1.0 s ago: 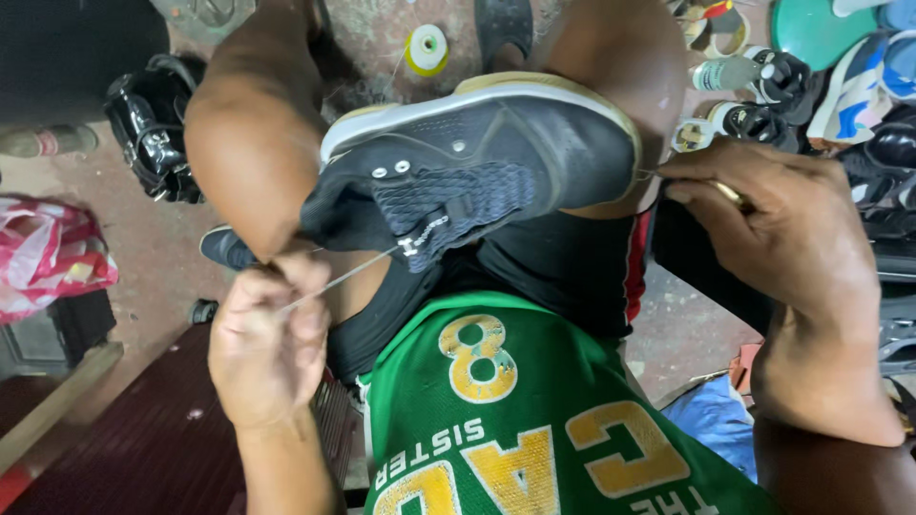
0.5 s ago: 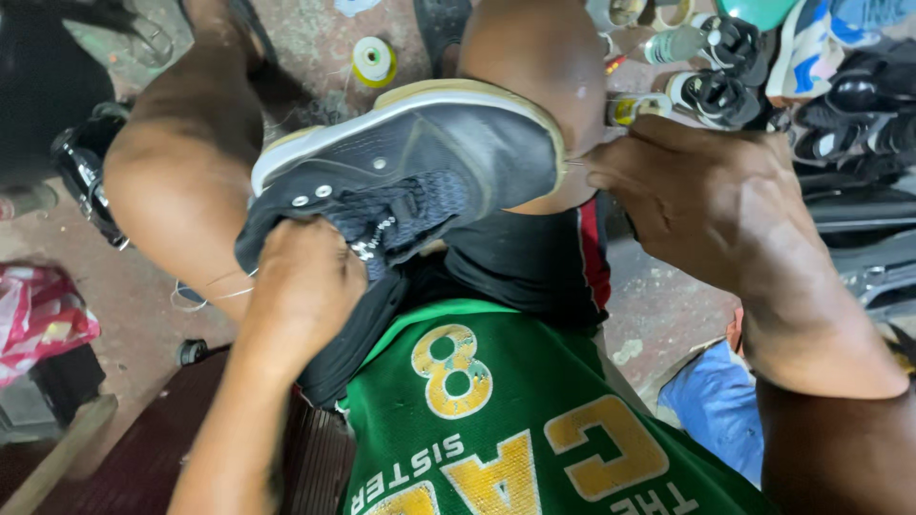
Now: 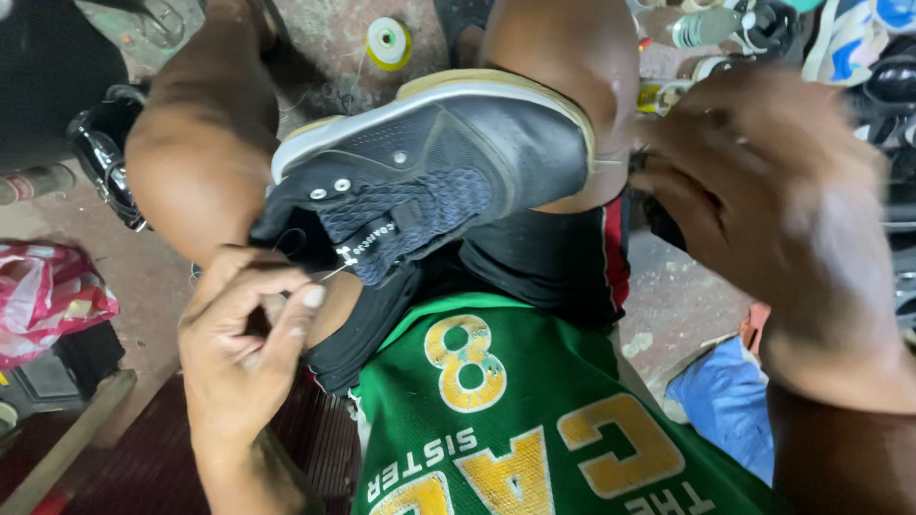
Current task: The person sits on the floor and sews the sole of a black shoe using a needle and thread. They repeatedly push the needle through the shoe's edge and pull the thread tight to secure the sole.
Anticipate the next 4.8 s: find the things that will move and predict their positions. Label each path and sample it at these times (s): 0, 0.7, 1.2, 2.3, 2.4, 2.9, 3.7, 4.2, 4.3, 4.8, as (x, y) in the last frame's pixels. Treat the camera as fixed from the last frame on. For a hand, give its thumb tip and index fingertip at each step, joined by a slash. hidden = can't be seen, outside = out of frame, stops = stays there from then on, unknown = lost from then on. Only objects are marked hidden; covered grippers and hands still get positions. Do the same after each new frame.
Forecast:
black sneaker with white and tan sole: (422, 175) (397, 179) (385, 192) (432, 164) (436, 166) (421, 183) (403, 184) stops
wooden-handled stitching awl: hidden (688, 190) (688, 190) (688, 190) (688, 190) (679, 204) hidden hidden hidden (636, 180)
white sewing thread: (329, 275) (344, 272) (221, 299) (266, 271) (264, 269) hidden hidden hidden hidden (602, 175)
left hand: (314, 291)/(307, 283) (218, 346)/(216, 350) (348, 261)/(346, 248) (406, 222)/(394, 205) (413, 221)/(398, 189) (407, 217)/(397, 189) (409, 193)/(407, 169) (403, 204)/(404, 180) (397, 216)/(398, 192) (396, 222)/(400, 200)
right hand: (636, 183)/(644, 133) (426, 227)/(455, 223) (424, 233)/(447, 234) (451, 240)/(466, 233) (457, 244)/(465, 231) (664, 213)/(686, 188) (608, 198)/(626, 190) (603, 206)/(615, 187) (616, 204)/(617, 186) (607, 184)/(645, 172)

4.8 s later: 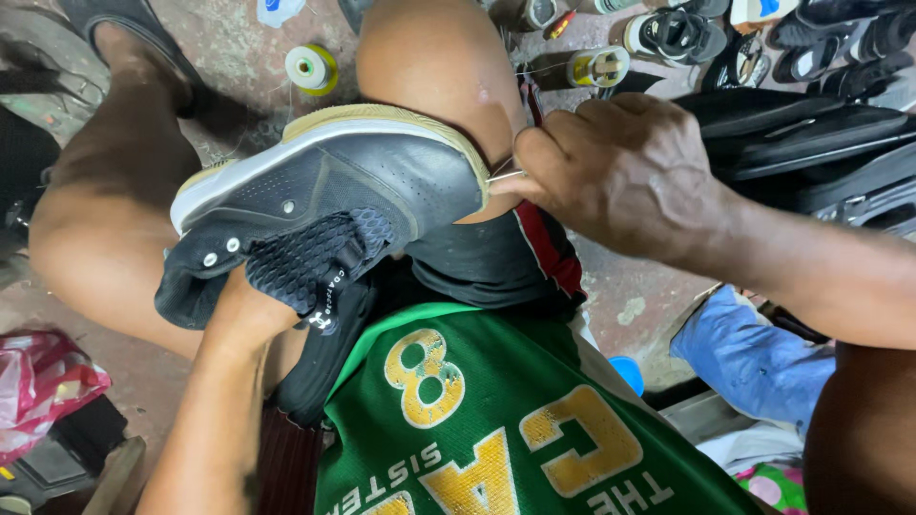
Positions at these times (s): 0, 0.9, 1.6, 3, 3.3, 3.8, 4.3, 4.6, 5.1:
wooden-handled stitching awl: (537, 172) (571, 136) (580, 191) hidden hidden (571, 205) (530, 187) (530, 185) (528, 172)
white sewing thread: (501, 173) (515, 167) (531, 185) (564, 137) (551, 197) (519, 202) (549, 207) (517, 183) (219, 322)
left hand: (329, 255)/(331, 230) (294, 267)/(304, 241) (497, 209)/(488, 189) (536, 241)/(509, 118) (544, 239)/(514, 103) (477, 285)/(449, 196) (296, 299)/(285, 297) (246, 314)/(226, 377) (64, 410)/(70, 406)
right hand: (507, 182)/(545, 161) (544, 161)/(625, 150) (557, 195)/(640, 181) (751, 38)/(757, 21) (766, 39)/(771, 10) (564, 196)/(560, 140) (451, 228)/(477, 126) (451, 211)/(475, 126) (455, 196)/(483, 123)

